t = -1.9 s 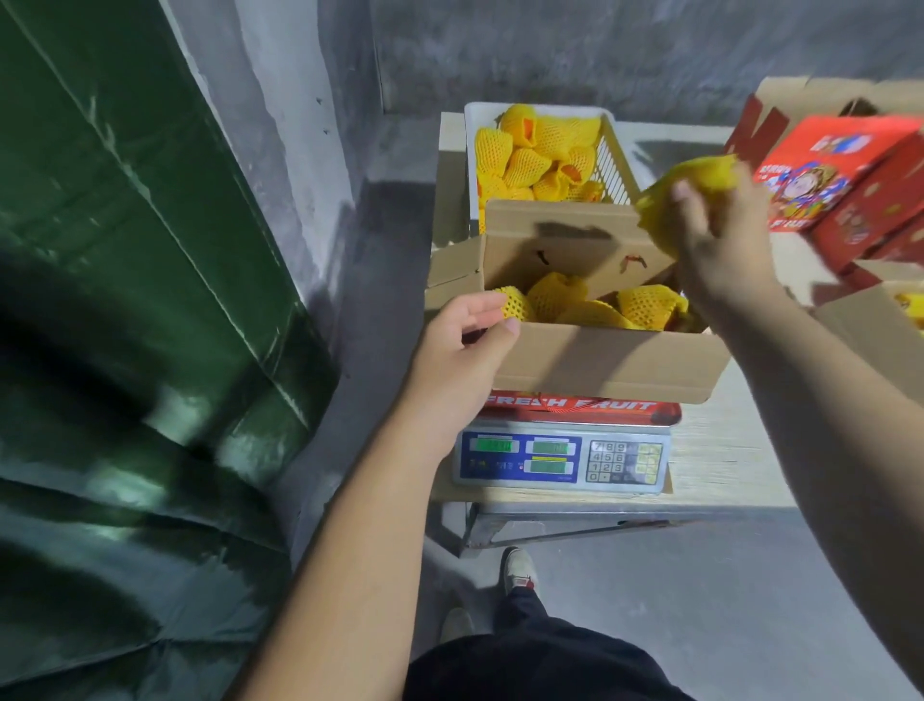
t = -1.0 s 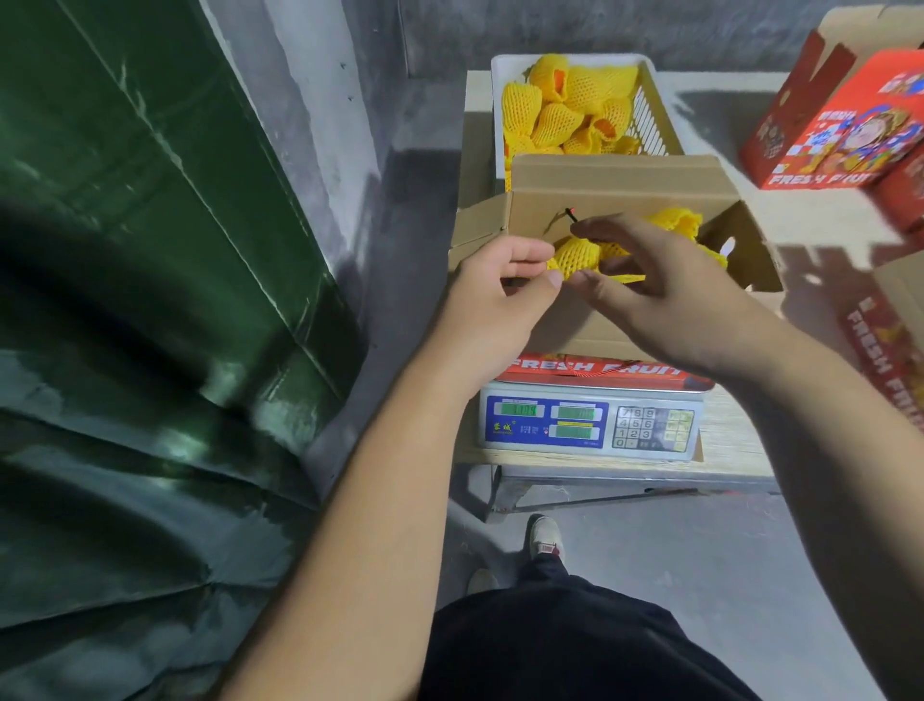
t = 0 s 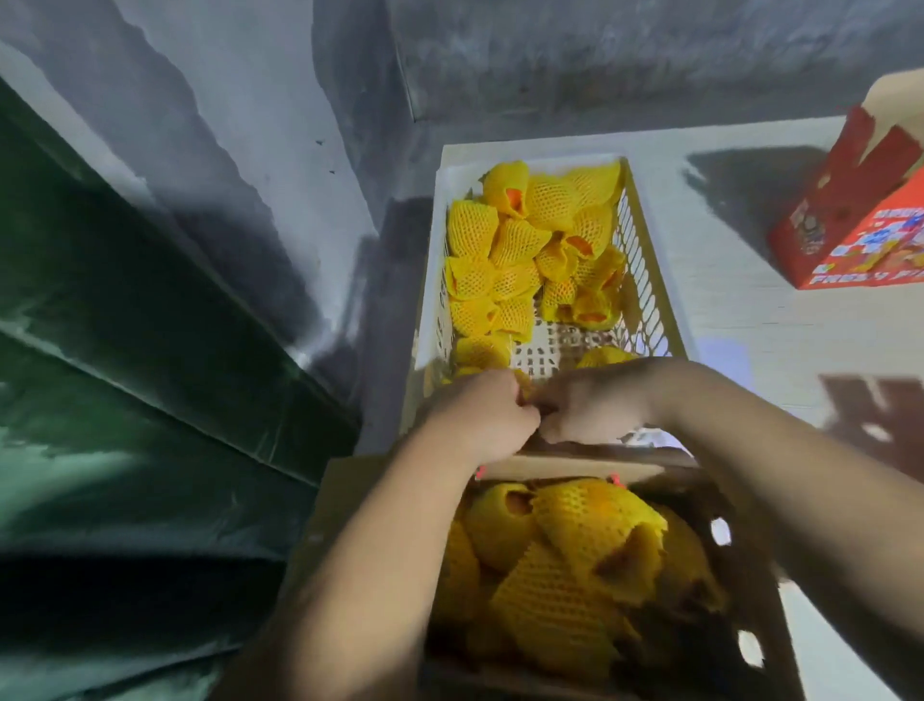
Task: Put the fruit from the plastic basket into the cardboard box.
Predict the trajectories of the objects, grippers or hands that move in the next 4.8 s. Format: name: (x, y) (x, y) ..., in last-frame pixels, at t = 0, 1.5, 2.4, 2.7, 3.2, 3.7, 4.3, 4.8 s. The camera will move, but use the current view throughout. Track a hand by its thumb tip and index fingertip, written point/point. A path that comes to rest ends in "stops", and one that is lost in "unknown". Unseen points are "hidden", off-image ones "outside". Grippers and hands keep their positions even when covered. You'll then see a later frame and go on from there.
orange fruit with loose yellow foam net: hidden (513, 391) (568, 369) (592, 351) (500, 338) (527, 330) (533, 318) (488, 322)
yellow foam net sleeve: hidden (506, 389) (519, 345) (503, 352) (499, 382) (496, 338) (532, 338) (488, 329)
left hand: (530, 407)/(510, 421) (510, 387)/(504, 380) (531, 347)/(505, 332) (489, 344)/(471, 330) (497, 339)/(495, 344) (493, 312)/(481, 308) (570, 363)/(523, 293) (521, 335)/(465, 306)
right hand: (538, 425)/(543, 436) (520, 369)/(526, 379) (522, 337)/(537, 311) (555, 307)/(566, 328) (516, 344)/(502, 324) (529, 319)/(536, 319) (553, 283)/(540, 307) (611, 279)/(599, 294)

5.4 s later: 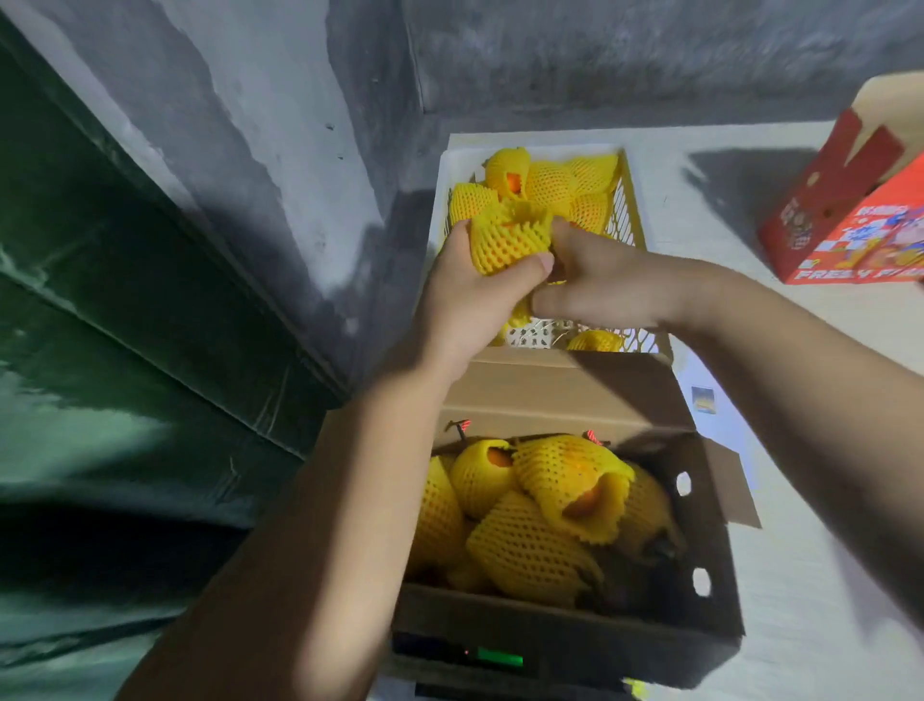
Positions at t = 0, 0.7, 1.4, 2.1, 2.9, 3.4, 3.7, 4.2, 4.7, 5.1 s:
orange fruit with loose yellow foam net: (510, 241) (466, 485) stops
yellow foam net sleeve: (510, 241) (466, 485) stops
orange fruit in yellow foam net: (595, 341) (595, 341) (595, 341) (595, 341) (595, 341) (595, 341) (580, 360) (509, 310) (498, 297) (477, 270)
orange fruit in yellow foam net: hidden hidden hidden hidden hidden hidden (539, 353) (539, 353) (543, 377) (566, 278)
left hand: (548, 259)/(509, 231) (352, 520)/(357, 454) (319, 651)/(346, 579) (292, 616)/(321, 565) (358, 538)/(384, 497) (482, 335)/(484, 349) (522, 347)/(519, 353) (528, 330)/(495, 274) (511, 323)/(490, 264) (500, 304)/(461, 215)
right hand: (528, 296)/(528, 270) (420, 544)/(439, 417) (348, 648)/(361, 536) (363, 643)/(353, 543) (397, 553)/(383, 495) (571, 331)/(566, 311) (588, 366)/(581, 336) (494, 269)/(472, 307) (532, 398)/(540, 385) (554, 295)/(577, 259)

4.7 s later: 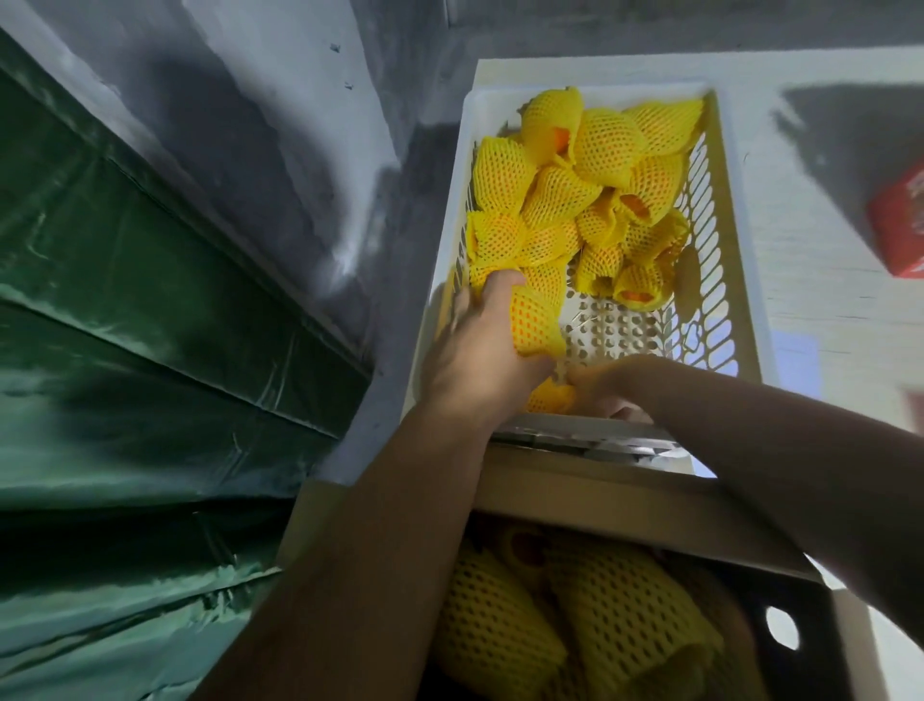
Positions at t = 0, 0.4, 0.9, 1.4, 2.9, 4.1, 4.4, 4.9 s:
orange fruit in yellow foam net: (531, 321) (505, 339) outside outside outside stops
orange fruit in yellow foam net: (577, 390) (629, 306) outside outside outside (563, 323) stops
orange fruit in yellow foam net: (546, 280) (546, 280) (546, 280) (546, 280) (546, 280) (546, 280) (547, 255) (547, 283)
left hand: (546, 355)/(523, 272) (538, 368)/(486, 240) outside/(474, 561) outside outside (534, 389)/(529, 389) (541, 390)/(533, 383) (547, 397)/(538, 389)
right hand: (563, 419)/(572, 398) (611, 328)/(644, 269) outside outside outside (525, 347)/(541, 322) (498, 298)/(534, 260) (517, 299)/(575, 268)

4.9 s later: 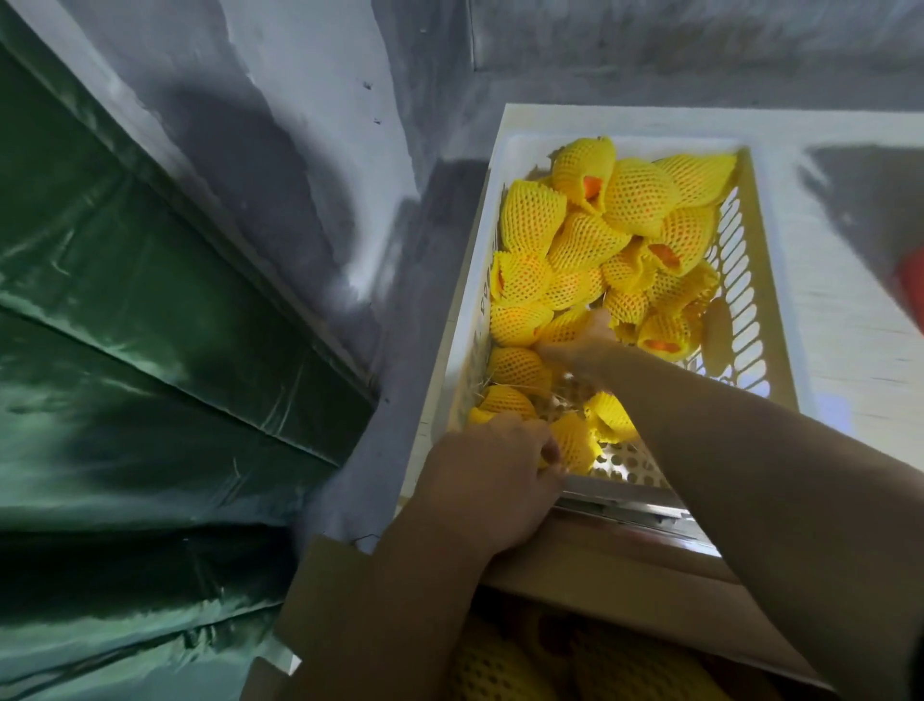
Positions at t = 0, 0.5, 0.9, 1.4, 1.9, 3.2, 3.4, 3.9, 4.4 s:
orange fruit in yellow foam net: (625, 305) (625, 305) (625, 305) (610, 301) (601, 320) outside outside stops
orange fruit in yellow foam net: (666, 335) (664, 314) (656, 343) (654, 379) (654, 379) hidden hidden hidden hidden
left hand: (571, 460)/(562, 449) (570, 456)/(557, 445) (571, 456)/(562, 446) (567, 453)/(558, 438) (572, 454)/(559, 443) outside outside outside outside
right hand: (536, 344)/(595, 315) (639, 364)/(634, 305) (648, 389)/(625, 332) (635, 355)/(598, 293) (597, 354)/(584, 285) outside outside outside outside

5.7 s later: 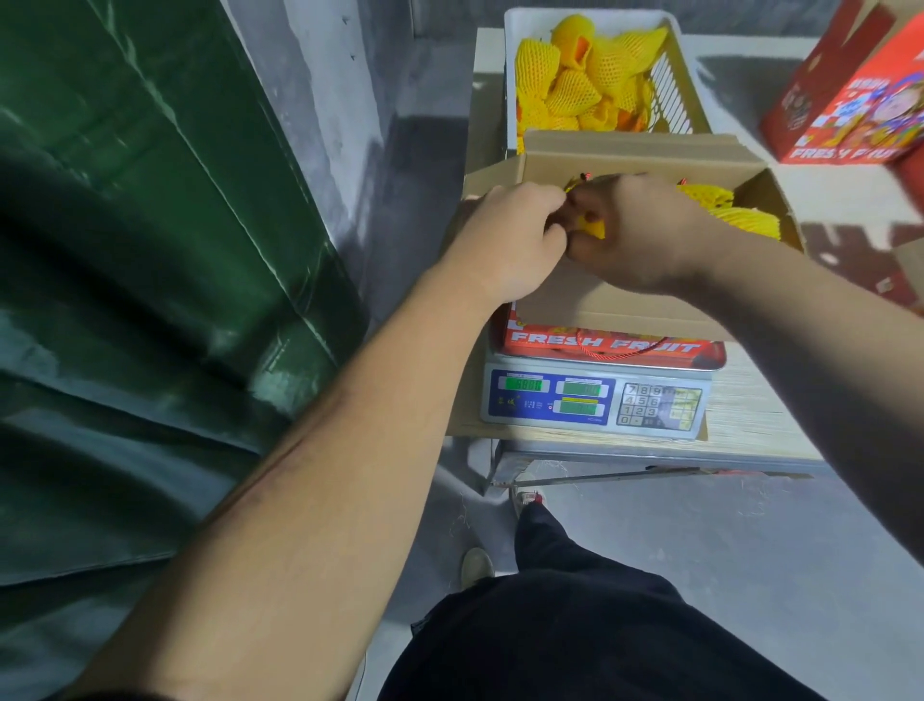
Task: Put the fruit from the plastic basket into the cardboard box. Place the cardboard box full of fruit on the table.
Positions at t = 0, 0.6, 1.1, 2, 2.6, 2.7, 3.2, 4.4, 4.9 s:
left hand: (551, 222)/(551, 239) (584, 147)/(595, 135) (584, 148)/(569, 175) (587, 145)/(581, 156) (518, 170)/(523, 143) (517, 182)/(514, 156) (527, 233)/(539, 209) (499, 218)/(503, 187) (521, 217)/(523, 247)
right hand: (565, 226)/(571, 228) (640, 139)/(633, 112) (607, 158)/(592, 152) (559, 181)/(552, 151) (701, 146)/(698, 103) (735, 210)/(744, 156) (755, 260)/(757, 222) (774, 242)/(777, 218) (791, 228)/(783, 239)

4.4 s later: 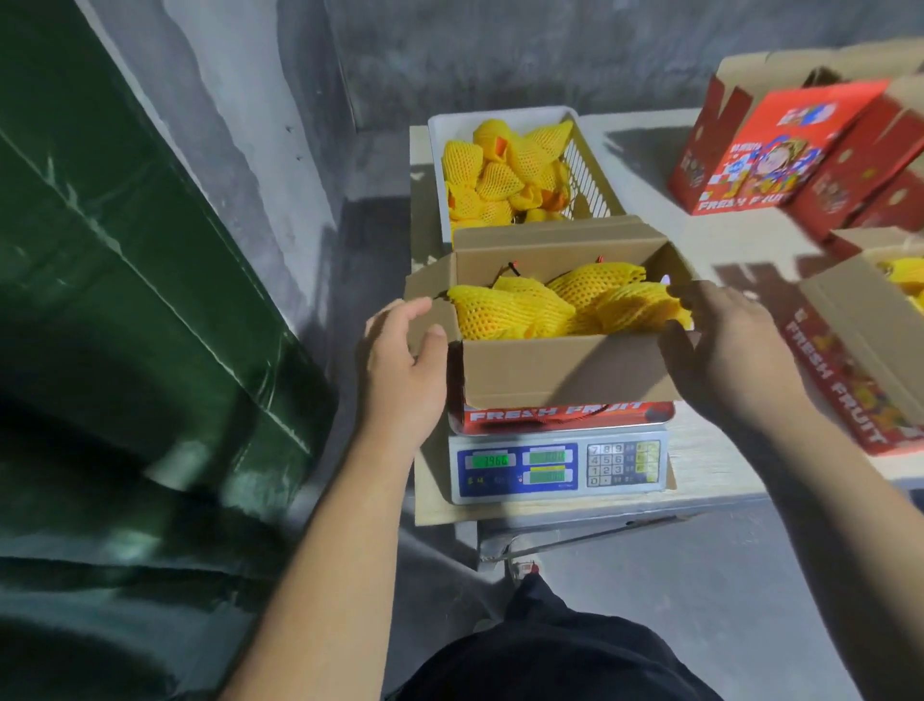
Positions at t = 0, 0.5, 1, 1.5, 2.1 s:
open cardboard fruit box with red print: (560, 330) (565, 333) (746, 372) outside (877, 356)
left hand: (430, 327)/(431, 299) (455, 316)/(461, 344) (606, 291)/(594, 319) (853, 262)/(840, 280) (823, 277)/(802, 262)
right hand: (675, 321)/(675, 297) (693, 298)/(690, 306) outside outside outside/(906, 404)

